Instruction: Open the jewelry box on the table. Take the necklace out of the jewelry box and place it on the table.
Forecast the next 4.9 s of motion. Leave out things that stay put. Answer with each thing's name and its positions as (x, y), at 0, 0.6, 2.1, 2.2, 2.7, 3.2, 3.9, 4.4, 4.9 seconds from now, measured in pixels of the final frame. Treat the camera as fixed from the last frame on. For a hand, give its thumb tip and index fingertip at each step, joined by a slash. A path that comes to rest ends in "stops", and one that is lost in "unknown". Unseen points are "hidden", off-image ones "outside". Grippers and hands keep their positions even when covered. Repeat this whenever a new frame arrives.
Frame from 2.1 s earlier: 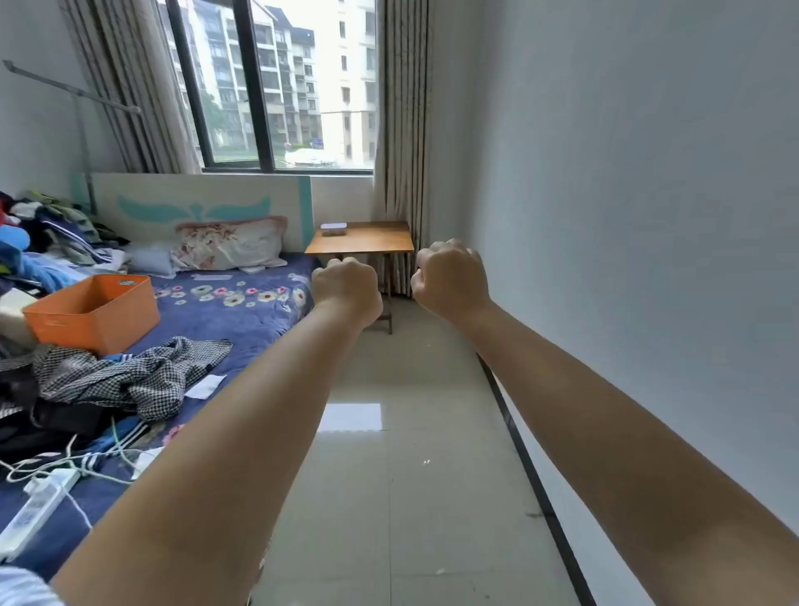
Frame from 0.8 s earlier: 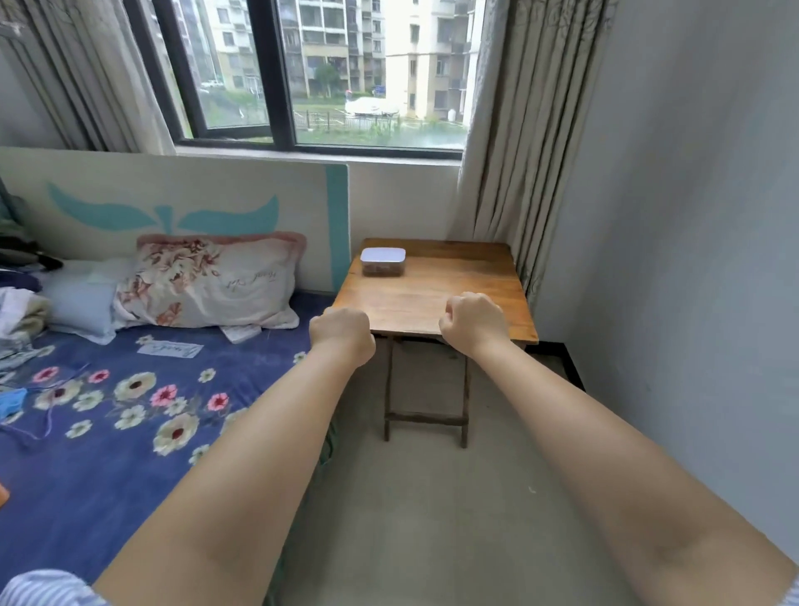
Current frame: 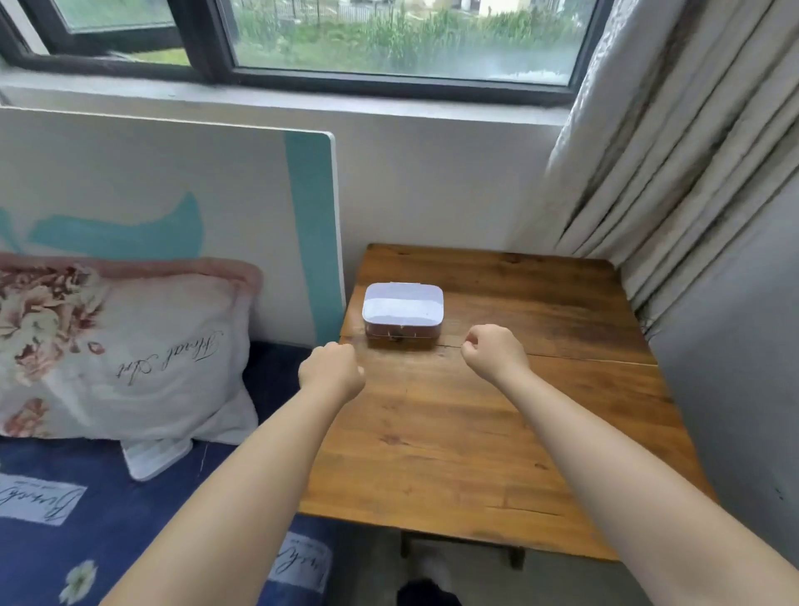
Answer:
clear jewelry box with white lid: (403, 312) (404, 310) (407, 441) (407, 442) (394, 415) stops
silver necklace with round pale pendant: hidden hidden (365, 476) (365, 476) (365, 476) (360, 446) (419, 405) (474, 366) (584, 347)
silver necklace with small charm: hidden hidden (396, 492) (396, 492) (377, 464) (392, 459) (417, 453) (566, 354) (627, 369)
left hand: (349, 362)/(344, 367) (375, 326)/(374, 318) (351, 459)/(346, 455) (349, 468)/(351, 468) (327, 466)/(331, 457) (339, 446)/(344, 448) (362, 427)/(355, 440) (504, 315)/(503, 323) (580, 354)/(576, 360)
right hand: (473, 340)/(471, 346) (429, 327)/(439, 325) (454, 459)/(460, 432) (450, 484)/(463, 446) (389, 457)/(389, 460) (390, 460)/(385, 463) (425, 452)/(422, 456) (575, 337)/(561, 325) (651, 382)/(644, 384)

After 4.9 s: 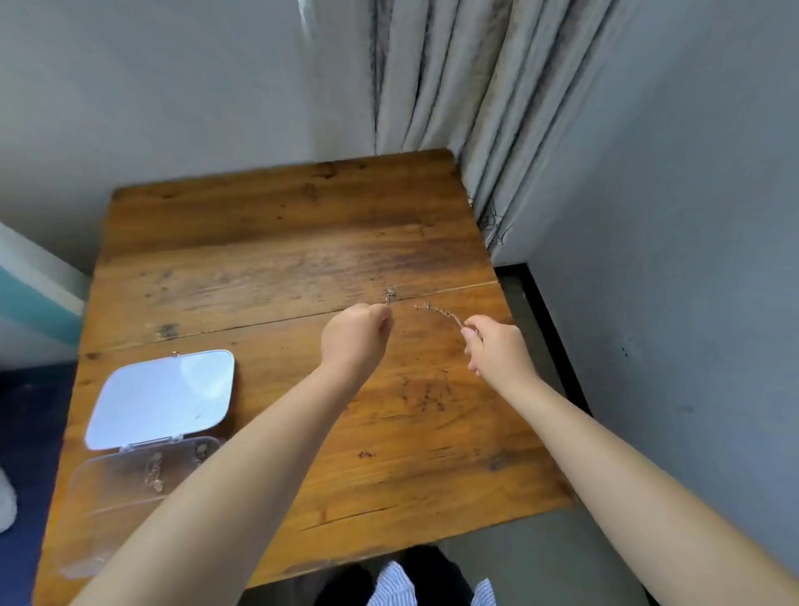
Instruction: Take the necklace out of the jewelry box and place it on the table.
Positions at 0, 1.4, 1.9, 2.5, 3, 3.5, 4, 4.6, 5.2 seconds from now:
silver necklace with round pale pendant: (390, 297) (414, 410) stops
silver necklace with small charm: (443, 312) (472, 410) stops
rose-gold necklace with pale pendant: (154, 472) (154, 472) (154, 472) hidden hidden (161, 473) (183, 393) (378, 159) (390, 245)
gold necklace with red pendant: (202, 522) (202, 522) (202, 522) (192, 512) (184, 505) (187, 521) (237, 361) (424, 169) (422, 244)
left hand: (382, 311)/(383, 316) (354, 539)/(358, 494) (98, 523)/(112, 521) (154, 466)/(163, 458) (171, 458)/(170, 463) (162, 474)/(155, 484) (191, 328)/(183, 357) (371, 141)/(378, 150) (392, 309)/(397, 304)
right hand: (469, 326)/(466, 324) (479, 520)/(470, 496) (203, 535)/(204, 533) (204, 575)/(206, 535) (221, 547)/(205, 539) (241, 484)/(240, 475) (285, 321)/(273, 324) (442, 137)/(437, 136) (436, 296)/(440, 304)

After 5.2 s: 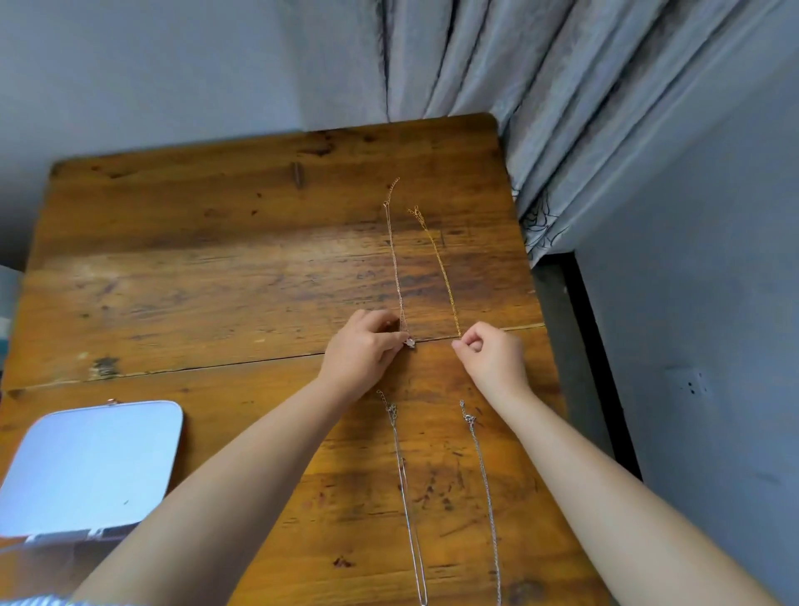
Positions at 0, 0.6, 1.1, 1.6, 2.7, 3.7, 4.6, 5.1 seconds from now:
twisted silver necklace with round pendant: (145, 544) (145, 544) (139, 544) hidden (145, 453) (345, 350) (347, 375) (347, 375)
left hand: (394, 352)/(401, 345) (250, 458)/(261, 436) outside outside (54, 536)/(75, 512) (276, 473)/(275, 452) (324, 584)/(283, 514) (331, 586)/(289, 519)
right hand: (455, 337)/(460, 350) (372, 436)/(371, 430) (100, 580)/(122, 581) (147, 557)/(155, 535) (99, 439)/(82, 445) (350, 421)/(343, 427) (464, 570)/(466, 519) (485, 595)/(517, 541)

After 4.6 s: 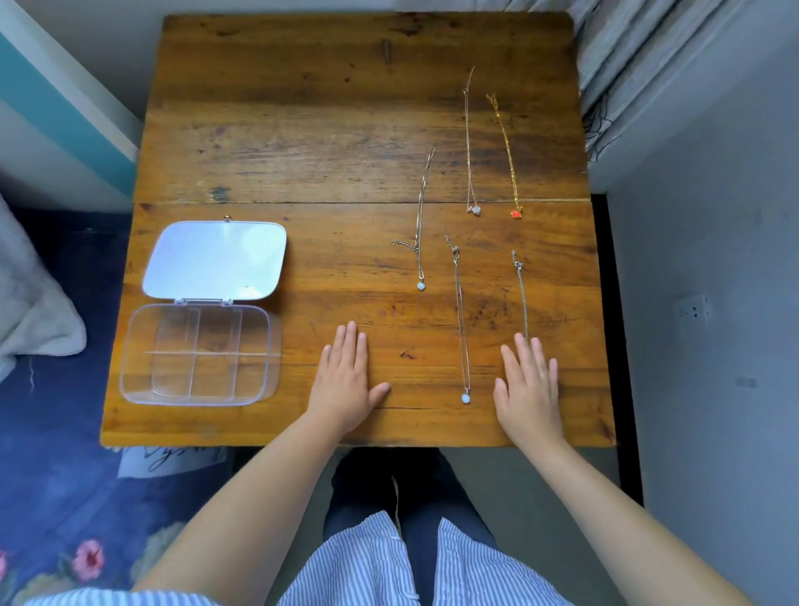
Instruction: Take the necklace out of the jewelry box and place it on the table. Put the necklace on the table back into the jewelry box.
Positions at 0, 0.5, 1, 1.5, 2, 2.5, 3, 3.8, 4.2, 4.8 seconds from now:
silver necklace with round pale pendant: (461, 322) (461, 322) (460, 318) (456, 325) (409, 412) (72, 430) (54, 337) (156, 336) (169, 332) (169, 332)
silver necklace with small charm: (523, 302) (523, 302) (523, 302) (513, 327) (512, 350) (234, 372) (163, 320) (206, 321) (212, 326) (221, 332)
left hand: (389, 377)/(358, 326) (393, 381)/(361, 333) (455, 407)/(462, 391) (428, 405)/(434, 394) (361, 429)/(366, 417) (25, 420)/(33, 436) (22, 305)/(31, 304) (134, 312)/(155, 316) (140, 331)/(156, 324) (139, 335)/(155, 324)
right hand: (499, 378)/(505, 345) (512, 400)/(542, 366) (513, 423)/(529, 411) (545, 425)/(518, 411) (485, 419)/(482, 426) (189, 412)/(113, 454) (107, 289)/(52, 270) (207, 310)/(181, 300) (196, 330)/(199, 319) (220, 338)/(221, 333)

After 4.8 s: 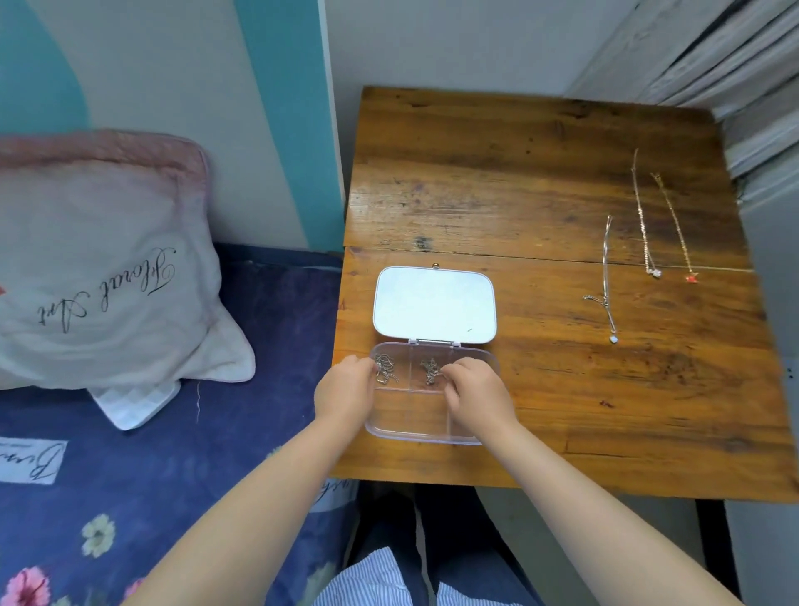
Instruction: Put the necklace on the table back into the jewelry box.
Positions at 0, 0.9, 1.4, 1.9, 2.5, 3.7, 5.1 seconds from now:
rose-gold necklace with pale pendant: (642, 216) (642, 216) (642, 209) (650, 263) hidden (391, 410) (385, 426)
gold necklace with red pendant: (677, 227) (677, 227) (677, 226) (697, 269) hidden (445, 441) (427, 428)
left hand: (365, 368)/(371, 359) (645, 297)/(635, 287) (640, 275)/(638, 270) (649, 315)/(638, 315) (656, 358)/(675, 343) (388, 403)/(400, 400) (378, 399)/(392, 398)
right hand: (453, 377)/(443, 372) (719, 286)/(712, 276) (692, 281)/(686, 282) (731, 322)/(723, 312) (750, 331)/(763, 338) (449, 406)/(446, 417) (435, 403)/(432, 406)

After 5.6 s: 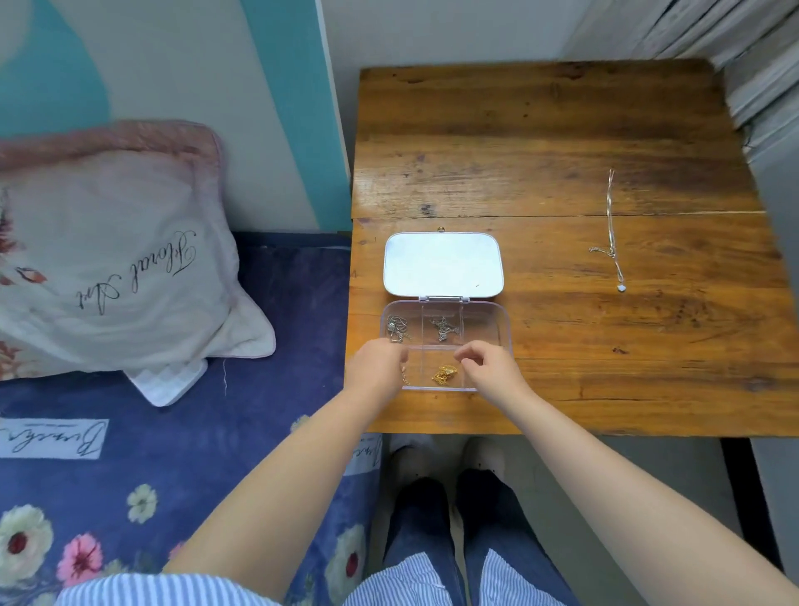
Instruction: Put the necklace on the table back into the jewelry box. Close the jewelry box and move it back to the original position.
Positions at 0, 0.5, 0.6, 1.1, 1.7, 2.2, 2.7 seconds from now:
clear jewelry box with white lid: (444, 312) (444, 314) (443, 315) (448, 325) (444, 345) (444, 192) (434, 155)
left hand: (384, 361)/(399, 356) (383, 361)/(381, 343) (381, 362)/(381, 343) (377, 345)/(381, 353) (389, 366)/(391, 350) (391, 227)/(394, 207) (395, 170)/(392, 168)
right hand: (468, 357)/(452, 354) (505, 305)/(516, 294) (498, 283)/(507, 278) (512, 294)/(507, 284) (493, 373)/(491, 354) (498, 211)/(489, 190) (477, 166)/(481, 148)

